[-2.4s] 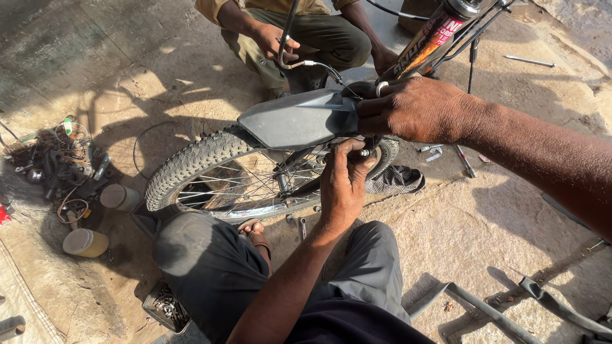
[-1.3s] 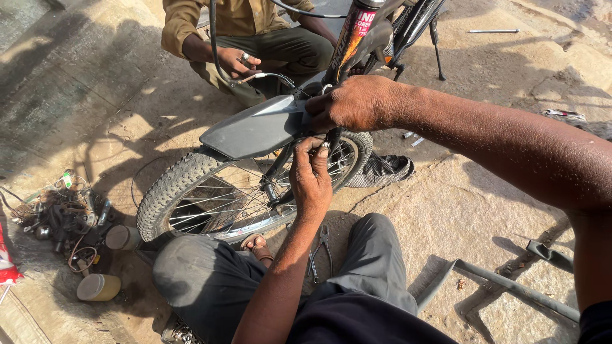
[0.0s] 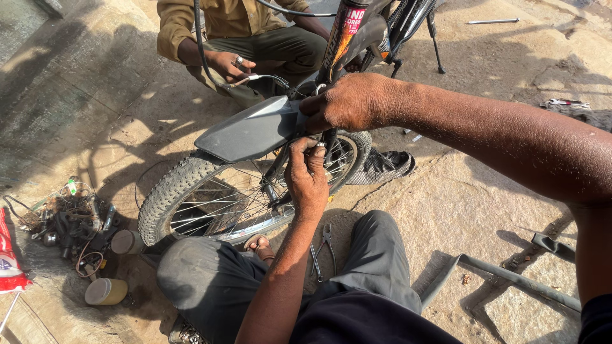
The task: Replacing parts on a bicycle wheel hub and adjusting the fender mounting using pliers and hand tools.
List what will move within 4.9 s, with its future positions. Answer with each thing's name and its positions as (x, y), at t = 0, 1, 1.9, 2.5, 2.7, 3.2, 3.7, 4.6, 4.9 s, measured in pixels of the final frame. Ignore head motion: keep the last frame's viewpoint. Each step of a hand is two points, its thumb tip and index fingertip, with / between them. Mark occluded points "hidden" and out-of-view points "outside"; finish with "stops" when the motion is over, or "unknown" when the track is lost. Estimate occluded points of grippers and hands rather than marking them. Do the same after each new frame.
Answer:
left hand: (321, 149)/(317, 142) (335, 149)/(317, 141) (335, 150)/(326, 145) (338, 149)/(321, 141) (336, 151)/(315, 129) (337, 150)/(305, 120) (338, 157)/(305, 121) (332, 150)/(312, 133) (315, 138)/(309, 117)
right hand: (330, 121)/(304, 131) (331, 123)/(307, 137) (331, 124)/(307, 137) (332, 128)/(316, 135) (325, 127)/(313, 118) (325, 133)/(316, 117) (327, 132)/(318, 118) (342, 137)/(325, 123) (347, 152)/(333, 130)

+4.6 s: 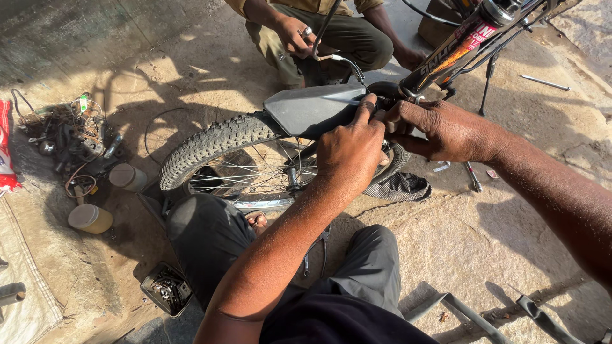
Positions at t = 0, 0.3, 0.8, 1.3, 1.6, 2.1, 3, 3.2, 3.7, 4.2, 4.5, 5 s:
thin brake cable with curved metal guide: (363, 82) (363, 84) (363, 85) (361, 82) (362, 80) (357, 81) (383, 110) (378, 103) (374, 110) (382, 105) (392, 103) (380, 90)
left hand: (385, 154)/(371, 131) (372, 137)/(372, 115) (372, 137)/(372, 111) (368, 135)/(367, 110) (366, 138)/(368, 117) (367, 154)/(373, 128) (370, 76)/(367, 79) (360, 73)/(354, 76) (371, 76)/(358, 75) (379, 80)/(360, 77) (397, 79)/(386, 66) (384, 165)/(381, 157)
right hand: (402, 146)/(390, 126) (398, 162)/(392, 136) (388, 157)/(389, 140) (396, 135)/(405, 132) (387, 124)/(394, 108) (381, 129)/(381, 105) (399, 145)/(391, 140) (398, 142)/(388, 136) (387, 138)/(380, 134) (390, 134)/(381, 125) (398, 131)/(391, 125) (396, 131)/(392, 126)

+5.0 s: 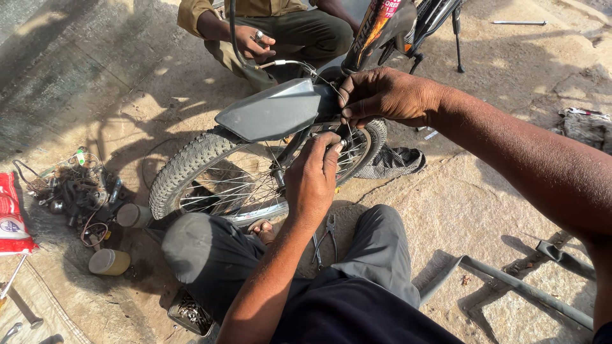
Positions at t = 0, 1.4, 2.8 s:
left hand: (341, 147)/(337, 140) (347, 146)/(339, 134) (345, 144)/(338, 126)

